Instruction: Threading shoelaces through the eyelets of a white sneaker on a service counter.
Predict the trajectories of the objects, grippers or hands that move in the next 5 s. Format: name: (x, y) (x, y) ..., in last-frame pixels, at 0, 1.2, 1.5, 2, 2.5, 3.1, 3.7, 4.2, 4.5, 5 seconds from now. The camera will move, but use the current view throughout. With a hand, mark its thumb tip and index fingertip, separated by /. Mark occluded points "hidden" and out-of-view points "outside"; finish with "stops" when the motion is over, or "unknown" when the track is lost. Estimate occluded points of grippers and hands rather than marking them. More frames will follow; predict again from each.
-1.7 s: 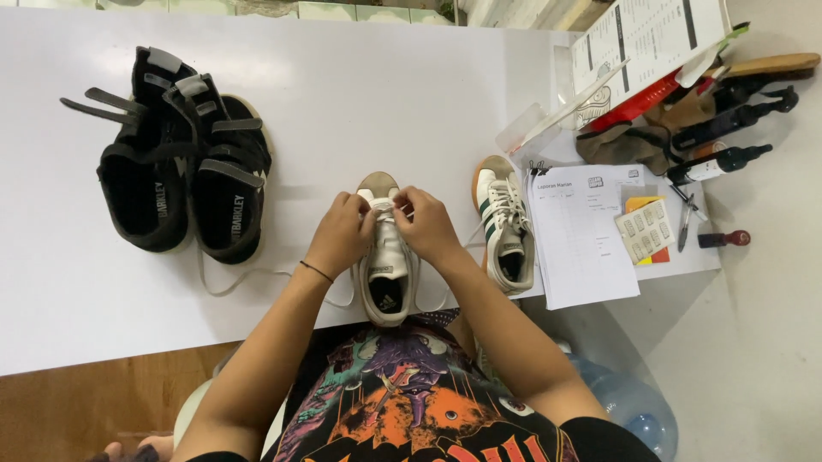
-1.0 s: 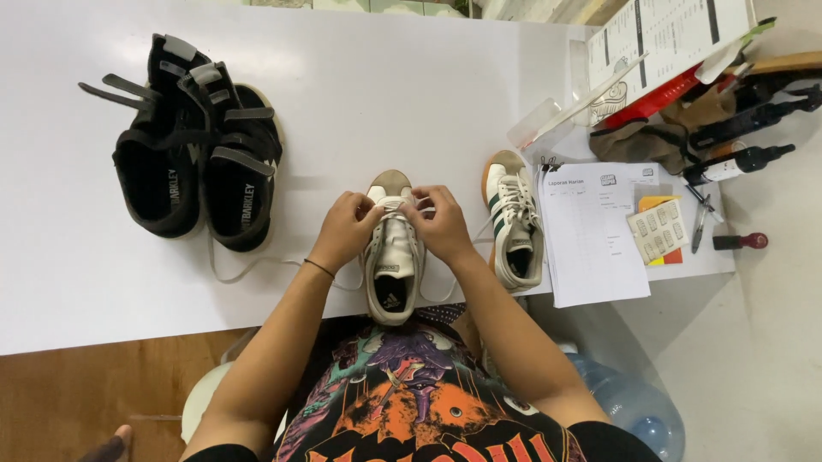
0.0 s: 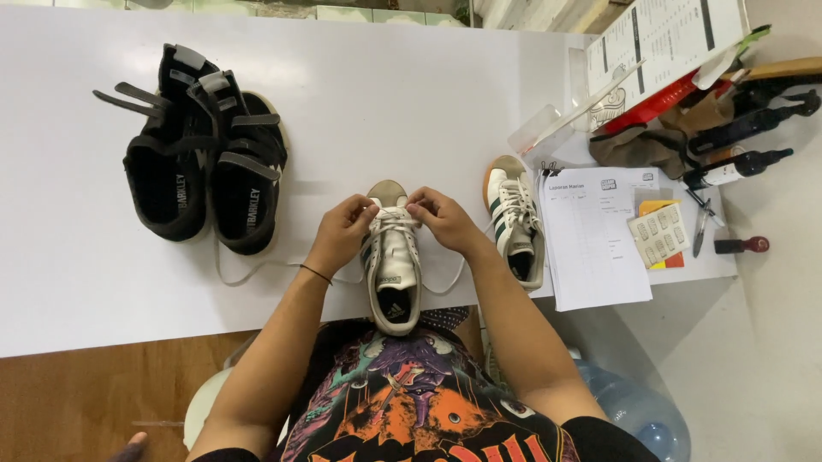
left hand: (375, 208)/(378, 212) (382, 228)/(368, 219) (370, 213)/(363, 212) (336, 199)/(337, 204) (347, 203)/(346, 206) (351, 203)/(356, 209) (361, 212)/(361, 210) (334, 209)/(341, 208) (359, 221)/(363, 216) (366, 215)/(364, 211)
right hand: (406, 206)/(403, 205) (405, 217)/(412, 209) (429, 199)/(427, 196) (429, 194)/(432, 195) (426, 197)/(426, 197) (429, 194)/(429, 196) (406, 216)/(409, 213) (408, 215)/(411, 201) (411, 210)/(412, 211) (408, 214)/(412, 212)

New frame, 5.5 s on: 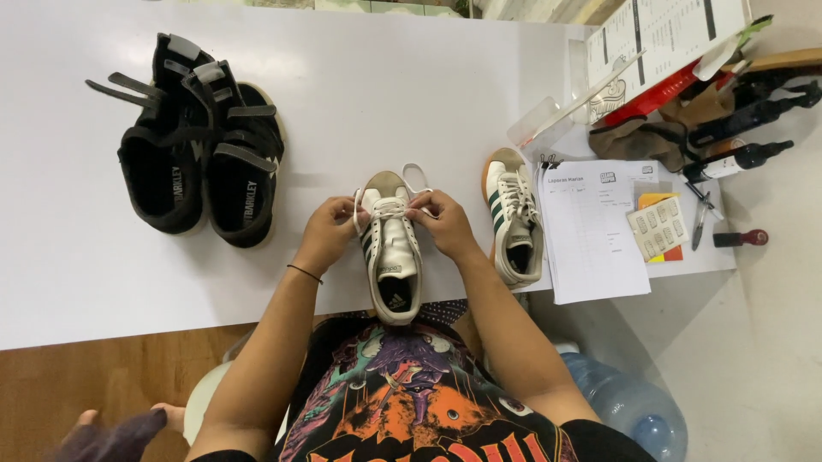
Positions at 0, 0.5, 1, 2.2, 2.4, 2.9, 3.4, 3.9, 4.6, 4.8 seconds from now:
white shoelace: (388, 210) (386, 210) (392, 213) (395, 204) (398, 205) (396, 207) (385, 60) outside (581, 110) (448, 154)
left hand: (370, 213)/(364, 211) (270, 197)/(270, 193) (341, 189)/(342, 188) (378, 213)/(377, 211) (378, 210)/(374, 214) (384, 208)/(379, 203) outside unknown
right hand: (405, 210)/(411, 206) (486, 194)/(481, 197) (427, 171)/(431, 176) (387, 224)/(391, 209) (392, 226)/(420, 188) (388, 228)/(388, 188) (389, 226)/(395, 189) (391, 221)/(390, 189) (619, 137)/(558, 21) (510, 197)/(404, 108)

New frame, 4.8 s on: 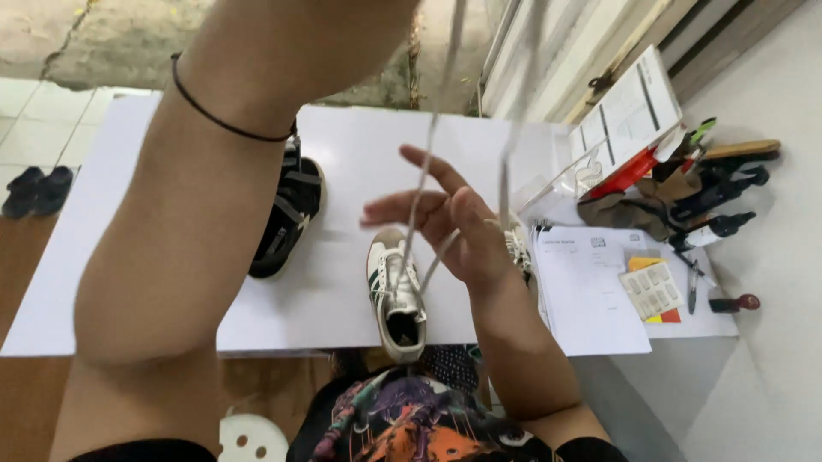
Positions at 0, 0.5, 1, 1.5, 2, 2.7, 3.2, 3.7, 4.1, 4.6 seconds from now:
white shoelace: (430, 167) (344, 289) (389, 295) (329, 308) (366, 328) (353, 342) (340, 315) (391, 334) (409, 322) (387, 302)
left hand: outside (213, 222)/(208, 226) (338, 313)/(346, 321) (250, 274)/(270, 288) (339, 305)/(351, 317) (320, 287)/(327, 295) (296, 271)/(308, 298) (386, 318)/(386, 345) (408, 323)/(407, 320) (418, 338)/(412, 312)
right hand: (470, 196)/(407, 148) (433, 309)/(426, 324) (428, 269)/(418, 281) (376, 336)/(369, 353) (390, 317)/(388, 330) (376, 334)/(370, 348) (384, 332)/(378, 348) (383, 333)/(393, 326) (414, 300)/(406, 284) (410, 303)/(409, 282)

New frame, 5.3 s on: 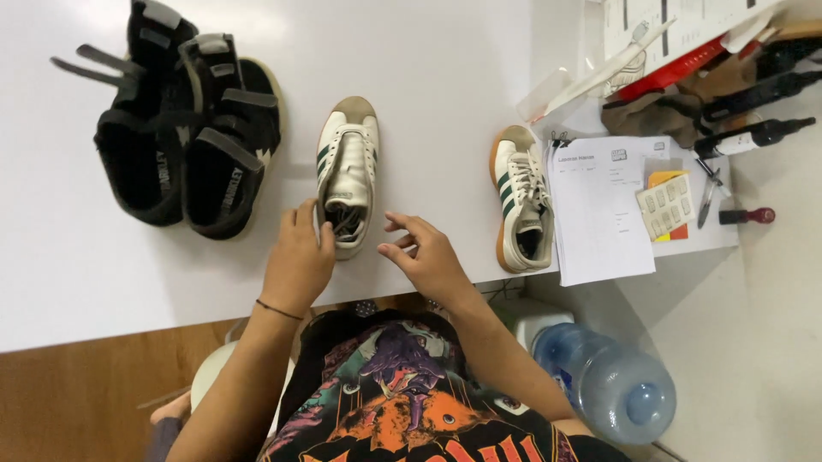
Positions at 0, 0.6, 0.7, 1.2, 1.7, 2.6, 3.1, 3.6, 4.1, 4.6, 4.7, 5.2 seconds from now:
white sneaker with green stripes: (521, 199) (496, 210) (473, 219) (445, 239) stops
white shoelace: (525, 178) (525, 178) (525, 178) (468, 220) (474, 221) (473, 228) (466, 231) (470, 234) (469, 235) (484, 241) (482, 241) (466, 233)
left hand: (326, 226)/(314, 200) (477, 236)/(466, 235) (475, 235)/(462, 231) (453, 246)/(448, 227) (448, 251)/(456, 234) (458, 251)/(443, 243) (450, 253)/(435, 252) (445, 254)/(433, 252) (448, 254)/(435, 254) (448, 254)/(437, 255) (448, 254)/(437, 256) (436, 226)/(429, 247)
right hand: (378, 245)/(385, 214) (496, 282)/(511, 278) (480, 296)/(496, 288) (458, 237)/(471, 223) (504, 196)/(501, 196) (476, 250)/(482, 242) (487, 233)/(491, 235) (498, 231)/(499, 234) (500, 225)/(506, 227) (517, 248)/(520, 249) (525, 246)/(522, 248) (474, 258)/(468, 231)

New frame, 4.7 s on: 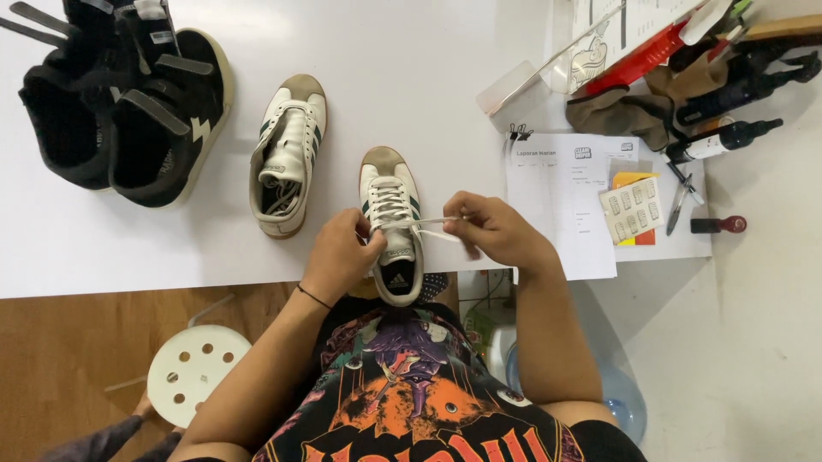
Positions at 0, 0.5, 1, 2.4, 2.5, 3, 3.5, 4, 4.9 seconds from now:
left hand: (378, 234)/(369, 236) (369, 205)/(363, 227) (347, 199)/(345, 201) (377, 211)/(363, 205) (378, 215)/(371, 210) (381, 226)/(376, 224) (362, 210)/(367, 216) (367, 221)/(369, 207) (370, 230)/(364, 226)
right hand: (447, 225)/(445, 227) (404, 239)/(402, 211) (406, 236)/(406, 208) (403, 223)/(407, 211) (403, 227)/(405, 210) (408, 226)/(402, 209) (414, 208)/(406, 194) (426, 212)/(422, 196) (407, 223)/(407, 214)

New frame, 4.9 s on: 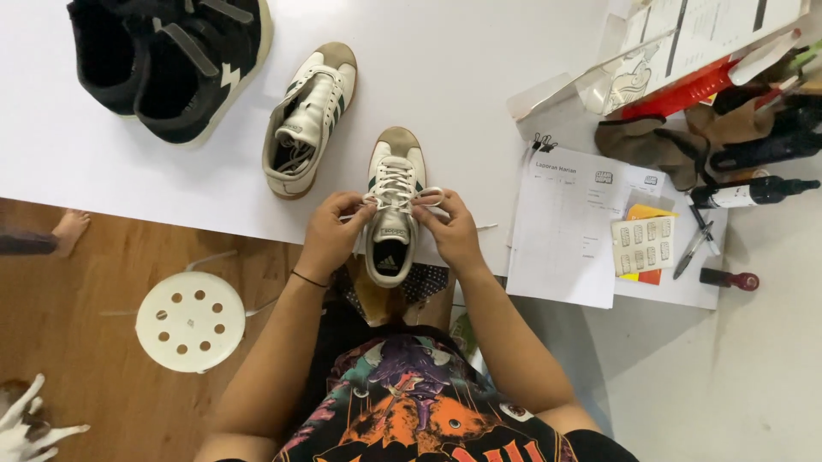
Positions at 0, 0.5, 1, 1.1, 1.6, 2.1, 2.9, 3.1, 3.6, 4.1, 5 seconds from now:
white sneaker with green stripes: (393, 207) (384, 200) (369, 187) (370, 188) (384, 195) (388, 191) (390, 195) (389, 195) (388, 197) (397, 198) (396, 200)
white shoelace: (396, 190) (388, 186) (376, 170) (376, 170) (387, 177) (390, 179) (405, 182) (407, 183) (388, 175) (384, 174) (410, 177)
left hand: (373, 206)/(369, 202) (351, 156)/(353, 153) (307, 142)/(297, 154) (315, 148)/(303, 154) (374, 208)/(373, 199) (352, 199)/(362, 202) (362, 201)/(375, 195) (369, 202)/(377, 198) (367, 155)/(373, 181) (292, 157)/(284, 195) (408, 214)/(412, 165)
right hand: (411, 208)/(413, 200) (479, 179)/(479, 177) (467, 212)/(474, 206) (441, 212)/(457, 198) (403, 212)/(404, 209) (425, 206)/(411, 199) (470, 187)/(503, 189) (530, 164)/(554, 166) (407, 211)/(415, 177) (410, 219)/(421, 192) (420, 177)/(423, 184)

